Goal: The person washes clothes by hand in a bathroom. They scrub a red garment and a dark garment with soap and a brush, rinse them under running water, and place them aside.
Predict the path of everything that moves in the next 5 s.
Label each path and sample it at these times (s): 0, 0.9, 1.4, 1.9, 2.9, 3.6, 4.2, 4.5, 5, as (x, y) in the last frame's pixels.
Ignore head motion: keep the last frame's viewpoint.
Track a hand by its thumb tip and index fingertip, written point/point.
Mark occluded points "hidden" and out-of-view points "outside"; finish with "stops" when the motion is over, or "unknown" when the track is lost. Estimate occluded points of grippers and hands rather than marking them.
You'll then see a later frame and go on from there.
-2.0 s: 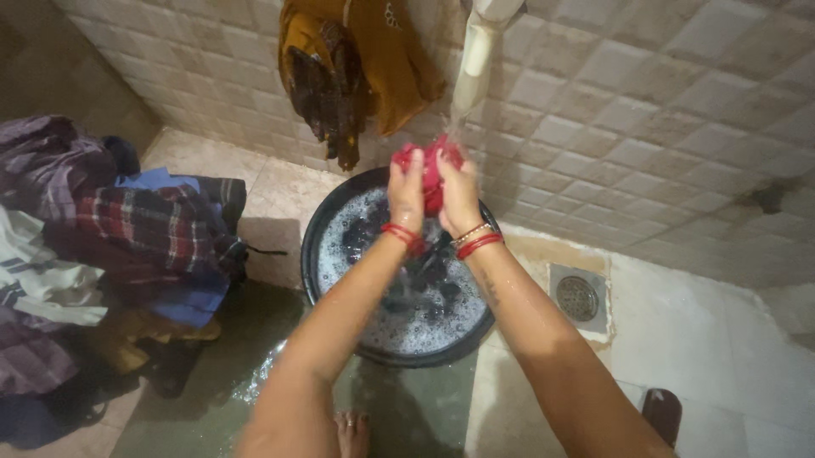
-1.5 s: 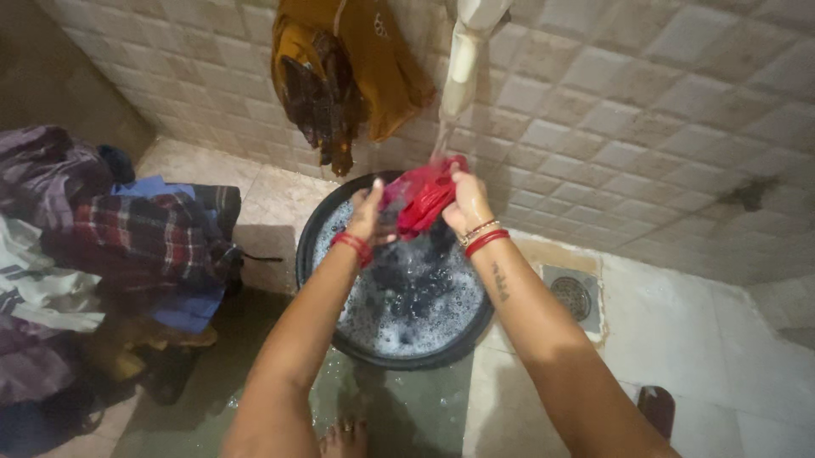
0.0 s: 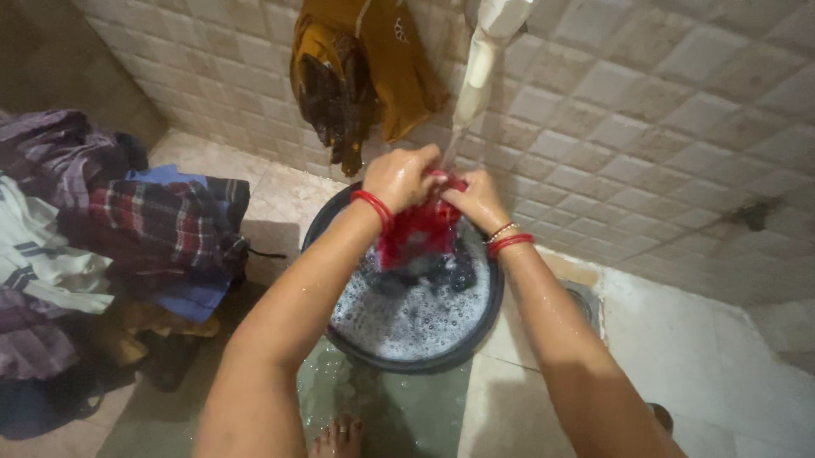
red garment: (422, 224) (432, 220) (442, 193) (391, 205) (209, 171) outside hidden hidden hidden
round black wash basin: (404, 275) (404, 275) (404, 275) (404, 275) (385, 278) (371, 276) (471, 286) (495, 283) (476, 282)
left hand: (442, 178)/(432, 168) (463, 169)/(458, 159) (450, 139)/(449, 141) (336, 193)/(339, 195) (348, 311)/(347, 313) (350, 307)/(357, 301) (383, 308)/(385, 305) (430, 280)/(432, 275) (477, 323)/(483, 314)
right hand: (442, 194)/(442, 189) (441, 187)/(437, 170) (426, 207)/(448, 163) (424, 212)/(418, 183) (215, 116)/(189, 104) (79, 155)/(58, 104) outside/(791, 449) outside outside

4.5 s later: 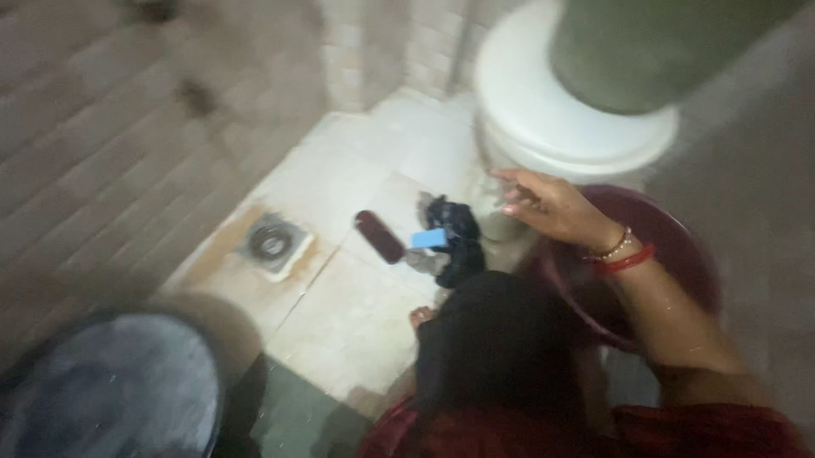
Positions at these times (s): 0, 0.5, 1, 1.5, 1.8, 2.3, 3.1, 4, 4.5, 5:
dark underwear with lettered waistband: (451, 221) (451, 221) (447, 206) (431, 201) (364, 273) (283, 358) (290, 318) (298, 311) (319, 343) (314, 306)
round black wash basin: (112, 401) (99, 457) stops
crumpled gray sock: (425, 262) (425, 262) (425, 262) (425, 262) (406, 269) (372, 281) (436, 264) stops
left hand: (155, 409)/(155, 401) (241, 350)/(237, 339) (309, 376)/(306, 364) (326, 344)/(316, 325) (342, 307)/(311, 279) (274, 359)/(263, 345) (283, 337)/(280, 319) (242, 341)/(269, 314) (266, 338)/(296, 315) (250, 309)/(240, 308)
right hand: (506, 212)/(496, 172) (449, 236)/(446, 224) (452, 227)/(458, 221) (436, 198)/(436, 188) (373, 236)/(370, 221) (378, 282)/(373, 274) (352, 304)/(332, 275) (322, 284)/(315, 272) (327, 345)/(296, 323) (319, 265)/(321, 264)

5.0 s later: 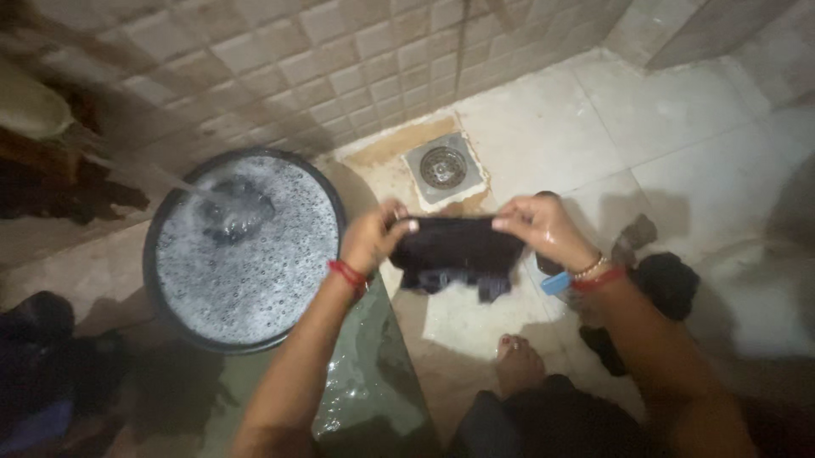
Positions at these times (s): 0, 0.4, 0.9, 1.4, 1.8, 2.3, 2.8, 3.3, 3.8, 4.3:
dark underwear with lettered waistband: (456, 252) (444, 217) (444, 217) (434, 203) (436, 222) (435, 230) (437, 235) (437, 238) (434, 238) (441, 233)
blue soap bar: (555, 282) (555, 282) (590, 246) (588, 240) (560, 257) (482, 241) (434, 225) (412, 266) (545, 244) (614, 283)
left hand: (416, 226)/(406, 217) (368, 255)/(368, 248) (371, 246)/(372, 247) (423, 278)/(425, 271) (420, 300)/(424, 294) (420, 309)/(423, 305) (411, 329)/(421, 314) (411, 334)/(424, 313) (410, 328)/(423, 307) (426, 322)/(423, 303)
right hand: (499, 230)/(498, 228) (507, 266)/(508, 245) (556, 252)/(567, 229) (550, 249)/(562, 236) (556, 279)/(557, 262) (488, 263)/(465, 246) (438, 250)/(425, 236) (417, 269)/(407, 258) (542, 253)/(538, 232) (525, 199)/(516, 181)

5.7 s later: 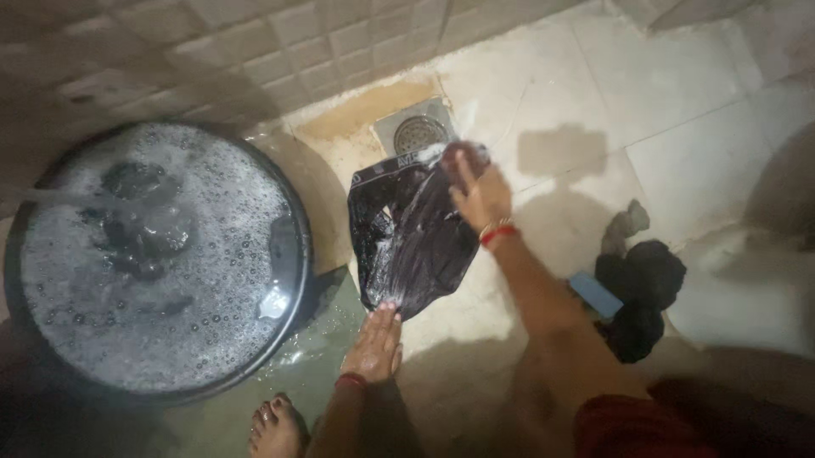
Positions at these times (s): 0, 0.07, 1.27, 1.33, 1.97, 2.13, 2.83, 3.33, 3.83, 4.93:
maroon scrub brush: (463, 168) (441, 205) (392, 193) (407, 149) (392, 241) (396, 271) (449, 187) (452, 180) (446, 180) (574, 208)
left hand: (400, 345)/(397, 314) (401, 344)/(397, 314) (400, 346)/(397, 314) (400, 346)/(396, 315) (401, 348)/(395, 320) (400, 347)/(395, 322) (387, 319)/(378, 295) (242, 248)/(273, 248) (326, 254)/(324, 244) (162, 268)/(178, 263)
right hand: (449, 196)/(450, 165) (429, 226)/(422, 195) (388, 203)/(398, 212) (393, 171)/(401, 173) (389, 257)/(377, 225) (393, 272)/(411, 267) (445, 205)/(449, 163) (442, 206)/(444, 165) (440, 206)/(442, 166) (515, 200)/(533, 163)

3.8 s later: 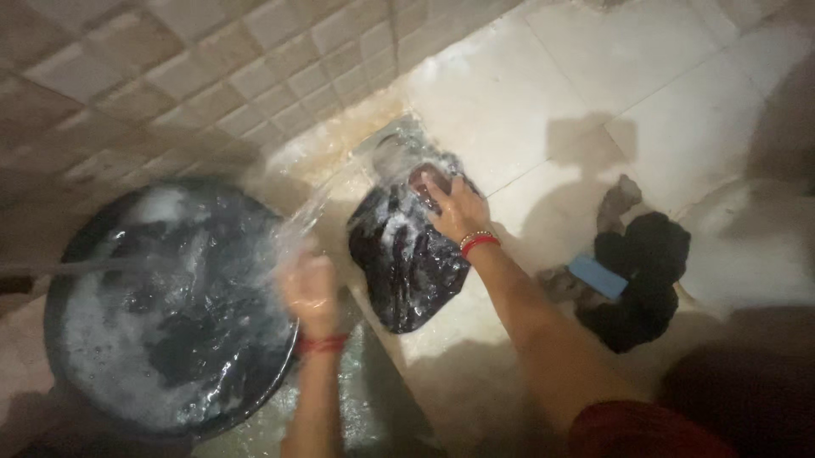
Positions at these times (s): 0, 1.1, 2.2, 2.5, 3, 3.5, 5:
dark underwear with lettered waistband: (410, 249) (410, 249) (428, 305) (432, 318) (409, 258) (402, 265) (404, 198)
maroon scrub brush: (432, 187) (558, 193) (553, 188) stops
left hand: (327, 273)/(324, 263) (180, 307)/(194, 301) (436, 313)/(420, 294) (431, 301)/(425, 297) (370, 318)/(373, 305) (309, 285)/(303, 279) (345, 212)/(340, 207)
right hand: (429, 212)/(425, 174) (499, 195)/(509, 158) (436, 315)/(428, 280) (434, 314)/(431, 300) (459, 297)/(442, 288) (432, 271)/(429, 264) (462, 196)/(464, 189)

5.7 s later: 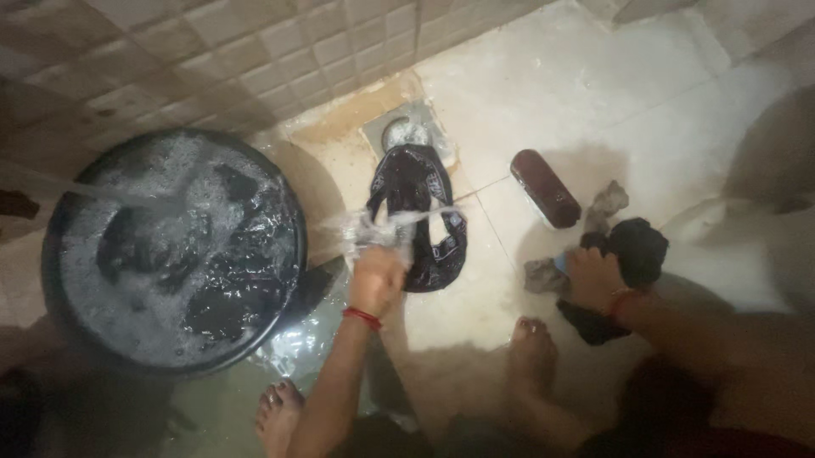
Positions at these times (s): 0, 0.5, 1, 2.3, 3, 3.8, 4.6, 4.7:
blue soap bar: (563, 263) (506, 278) (400, 186) (560, 273) stops
maroon scrub brush: (545, 188) (545, 188) (545, 188) (545, 163) (401, 222) (429, 140) (380, 214) (403, 146)
left hand: (390, 267)/(388, 258) (380, 316)/(383, 295) (391, 323)/(392, 297) stops
right hand: (571, 279)/(572, 260) (497, 271)/(482, 263) (403, 208)/(391, 193) (532, 178)/(538, 140) (404, 235)/(403, 202) (413, 178)/(419, 142) (376, 219)/(397, 222) (394, 170)/(410, 166)

